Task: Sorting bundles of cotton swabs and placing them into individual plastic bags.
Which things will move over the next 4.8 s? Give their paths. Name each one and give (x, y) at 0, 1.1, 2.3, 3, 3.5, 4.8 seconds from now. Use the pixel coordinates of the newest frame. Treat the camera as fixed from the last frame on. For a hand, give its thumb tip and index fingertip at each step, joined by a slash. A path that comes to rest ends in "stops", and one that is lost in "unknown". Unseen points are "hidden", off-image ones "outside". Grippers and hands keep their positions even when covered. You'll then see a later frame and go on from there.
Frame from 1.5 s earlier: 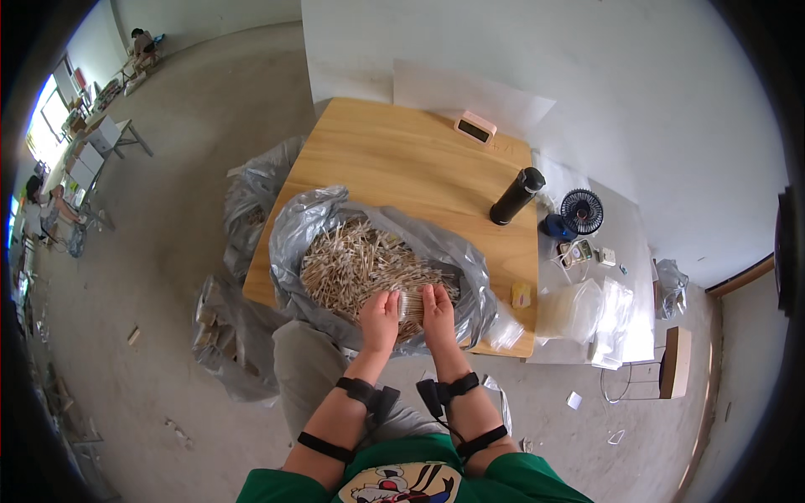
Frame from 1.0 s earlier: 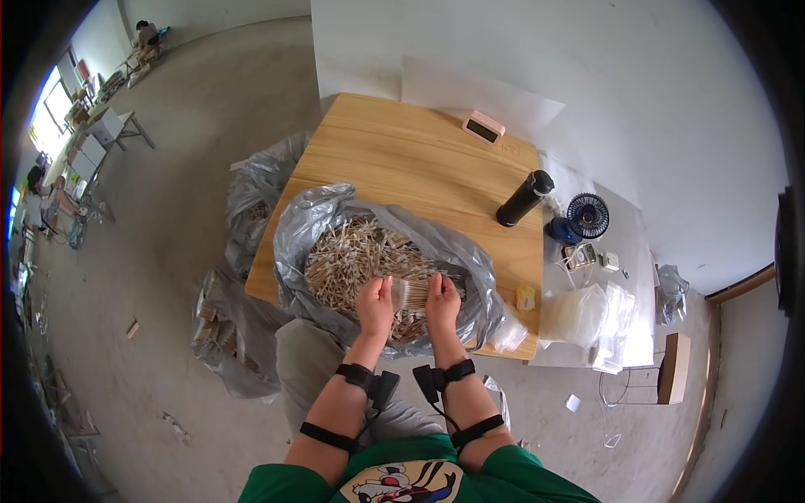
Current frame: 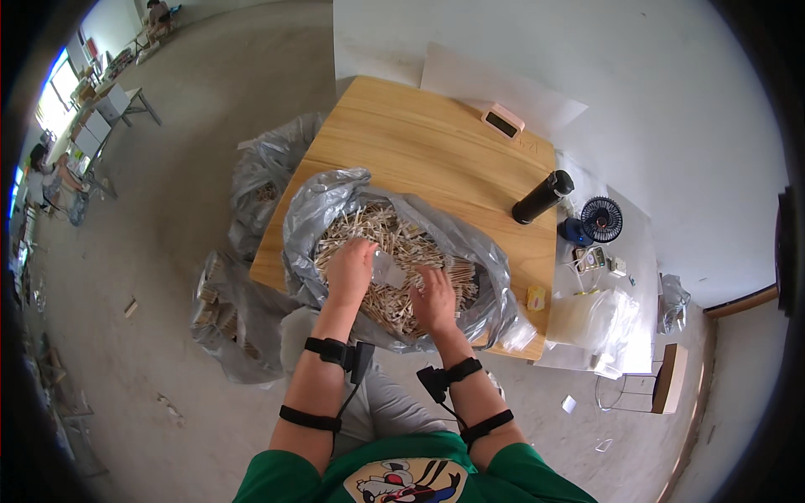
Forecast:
small clear plastic pouch: (387, 270) (422, 320) hidden hidden hidden hidden
bundle of cotton swabs: (431, 277) (461, 278) stops
small clear plastic pouch: hidden hidden hidden hidden (422, 246) (420, 315)
left hand: (375, 244)/(365, 253) (402, 292)/(400, 301) (422, 265)/(421, 262) (415, 235)/(412, 231) (417, 248)/(416, 243) (414, 306)/(417, 316)
right hand: (416, 287)/(421, 270) (534, 295)/(540, 294) (528, 335)/(542, 327) (522, 349)/(525, 341) (516, 338)/(521, 330) (433, 325)/(431, 320)

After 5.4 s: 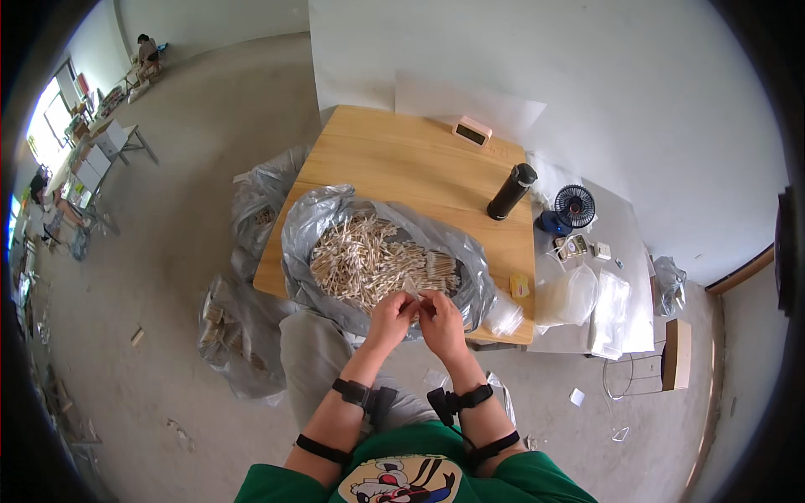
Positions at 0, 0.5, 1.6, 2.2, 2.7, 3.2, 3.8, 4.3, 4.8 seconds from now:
small clear plastic pouch: (414, 303) (422, 304) (416, 285) (412, 286) (413, 285) (402, 270) (388, 283) (362, 270) (351, 272)
bundle of cotton swabs: (414, 311) (420, 312) (416, 290) (412, 290) (413, 288) (416, 279) (427, 287) (408, 276) (434, 282)
left hand: (415, 303)/(410, 306) (416, 306)/(410, 307) (407, 285)/(401, 281) (401, 270)/(397, 278) (403, 273)/(398, 276) (389, 266)/(387, 270) (374, 263)/(365, 278) (349, 246)/(340, 255) (335, 254)/(330, 268)
right hand: (425, 308)/(426, 294) (433, 299)/(439, 285) (420, 282)/(420, 274) (426, 265)/(425, 268) (420, 260)/(420, 267) (434, 268)/(425, 274) (440, 265)/(441, 276) (386, 295)/(386, 277) (391, 271)/(392, 270)

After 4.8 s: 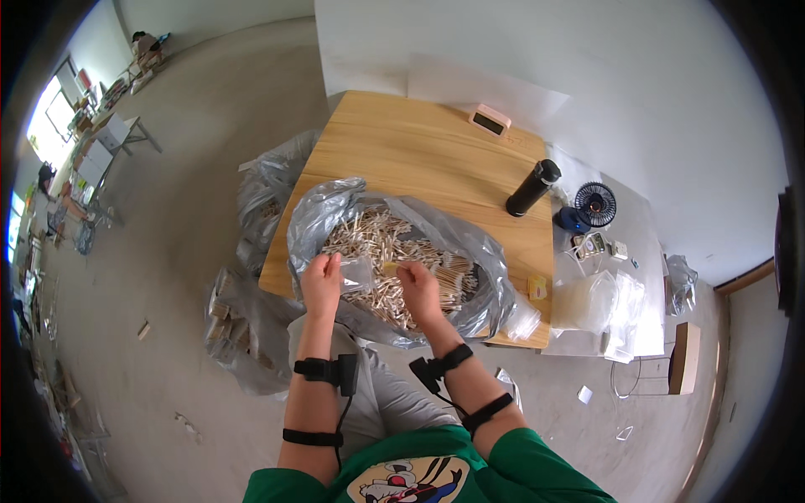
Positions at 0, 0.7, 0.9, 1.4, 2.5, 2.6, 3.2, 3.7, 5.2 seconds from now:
small clear plastic pouch: (357, 274) (400, 298) (437, 314) hidden hidden hidden hidden hidden hidden
small yellow label card: (390, 268) (532, 281) (533, 278) (533, 285) stops
stack of small clear pouches: (522, 319) (522, 319) (522, 319) (519, 312) (506, 314) (506, 315) (509, 312) (509, 319) (516, 315)
left hand: (340, 255)/(335, 270) (377, 277)/(379, 290) (419, 289)/(418, 300) (503, 332)/(508, 321) (488, 328)/(503, 315) (488, 328)/(503, 314) (496, 317)/(496, 289) (493, 324)/(499, 306) (508, 311)/(504, 300)
right hand: (400, 272)/(400, 270) (535, 285)/(542, 280) (532, 285)/(540, 277) (538, 323)/(545, 319) (509, 315)/(528, 318) (510, 314)/(526, 316) (514, 323)/(525, 313) (506, 333)/(525, 315) (517, 324)/(526, 316)

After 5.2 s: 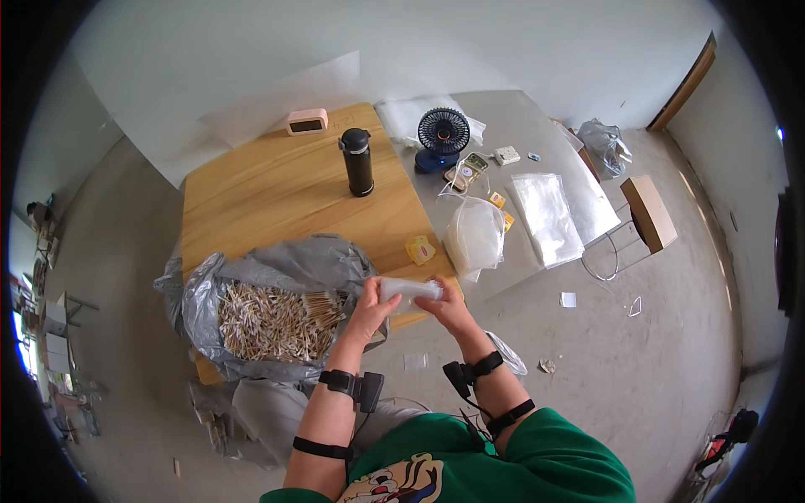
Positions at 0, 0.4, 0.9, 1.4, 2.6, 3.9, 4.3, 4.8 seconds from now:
stack of small clear pouches: (410, 292) (417, 298) (446, 299) (500, 209) hidden hidden hidden hidden
left hand: (397, 294)/(390, 284) (403, 302)/(397, 292) (442, 303)/(439, 293) (473, 270)/(465, 242) (467, 266)/(466, 257) (481, 276)/(483, 268) stops
right hand: (417, 299)/(423, 285) (422, 308)/(434, 290) (459, 317)/(466, 312) (499, 221)/(507, 216) (474, 234)/(484, 227) (476, 250)/(469, 227) (488, 246)/(485, 243) (482, 249)/(462, 229)

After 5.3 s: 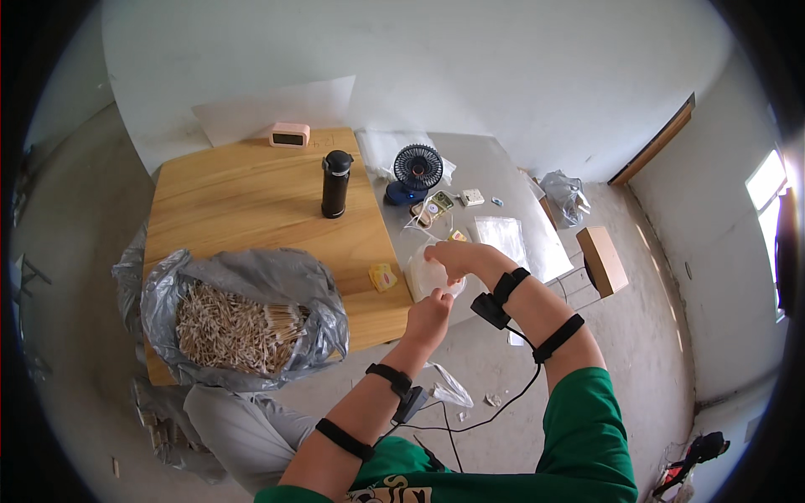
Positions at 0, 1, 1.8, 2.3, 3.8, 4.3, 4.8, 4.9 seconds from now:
gray plastic bag of loose cotton swabs: (241, 319) (241, 319) (241, 319) (241, 319) (234, 321) (237, 308) (227, 292) (228, 295)
left hand: (444, 309)/(446, 305) (445, 294)/(450, 291) (434, 299)/(440, 293) (432, 299)/(437, 295) (202, 341)/(180, 324) (183, 322)/(176, 323) (171, 315)/(163, 312) (169, 321)/(156, 316)
right hand: (452, 280)/(428, 257) (415, 275)/(422, 275) (442, 291)/(438, 288) (438, 285)/(433, 284) (347, 324)/(361, 308) (310, 282)/(311, 274) (333, 242)/(334, 237) (334, 254)/(341, 248)

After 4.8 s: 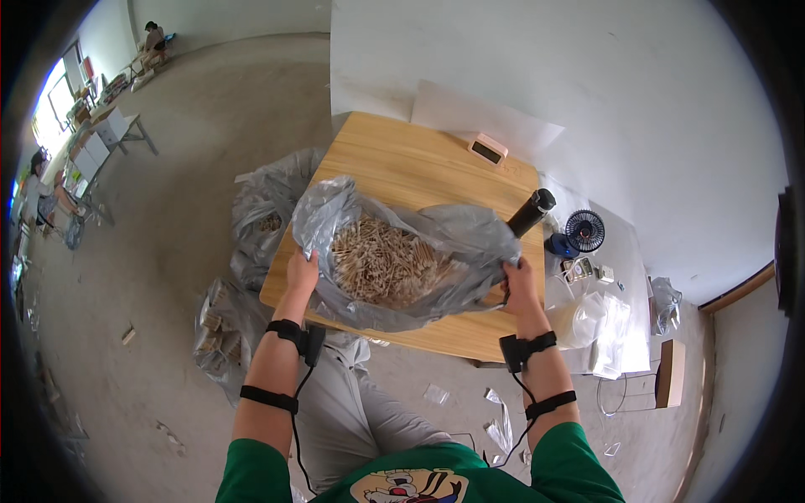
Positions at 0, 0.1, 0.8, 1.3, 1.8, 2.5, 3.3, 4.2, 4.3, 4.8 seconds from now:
gray plastic bag of packaged swabs: (226, 336) (226, 336) (226, 336) (226, 336) (226, 336) (226, 336) (226, 336) (235, 350) (238, 349) (243, 348)
left hand: (316, 251)/(305, 244) (310, 255)/(294, 244) (355, 301)/(355, 274) (352, 299)/(352, 273) (412, 343)/(417, 312) (362, 328)/(359, 290) (290, 469)/(291, 473) (254, 388)/(245, 388) (252, 391)/(246, 395) (249, 380)/(257, 388)
right hand: (507, 261)/(507, 257) (498, 271)/(504, 268) (405, 288)/(401, 258) (411, 287)/(414, 257) (480, 348)/(496, 329) (473, 345)/(488, 324) (481, 344)/(494, 318) (493, 359)/(513, 328) (495, 358)/(515, 328) (506, 357)/(524, 328)

